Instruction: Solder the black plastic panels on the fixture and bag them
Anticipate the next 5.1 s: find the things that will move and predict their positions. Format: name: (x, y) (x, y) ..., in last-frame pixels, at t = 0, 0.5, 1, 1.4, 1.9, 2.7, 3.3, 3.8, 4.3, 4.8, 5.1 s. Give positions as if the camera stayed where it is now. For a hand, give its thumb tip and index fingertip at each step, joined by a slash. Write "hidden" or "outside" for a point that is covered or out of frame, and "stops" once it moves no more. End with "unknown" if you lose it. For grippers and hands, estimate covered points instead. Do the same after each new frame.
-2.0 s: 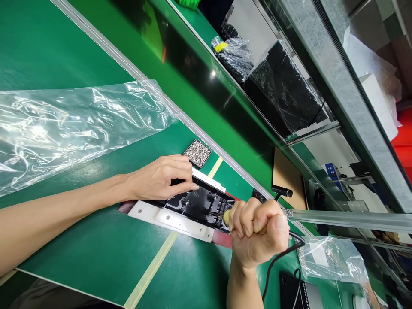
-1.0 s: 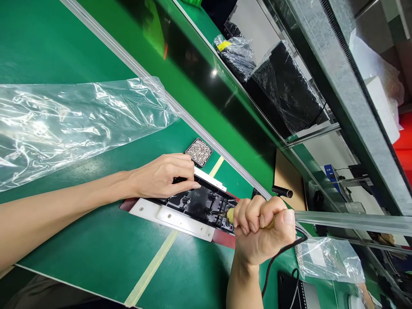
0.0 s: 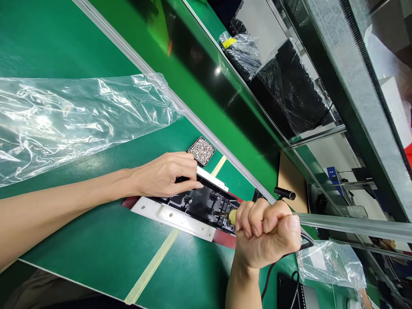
yellow-handled corded soldering iron: (233, 217) (233, 217) (232, 217) (233, 217) (233, 218) (233, 219) (234, 220) (238, 221) (269, 220) (249, 206) (246, 202)
right hand: (289, 208)/(269, 232) (288, 208)/(268, 232) (287, 209)/(268, 233) (289, 211)/(268, 233) (287, 211)/(267, 233) (283, 211)/(267, 234) (282, 215)/(266, 238) (278, 215)/(269, 236) (346, 215)/(313, 238) (305, 191)/(279, 217) (297, 187)/(274, 212)

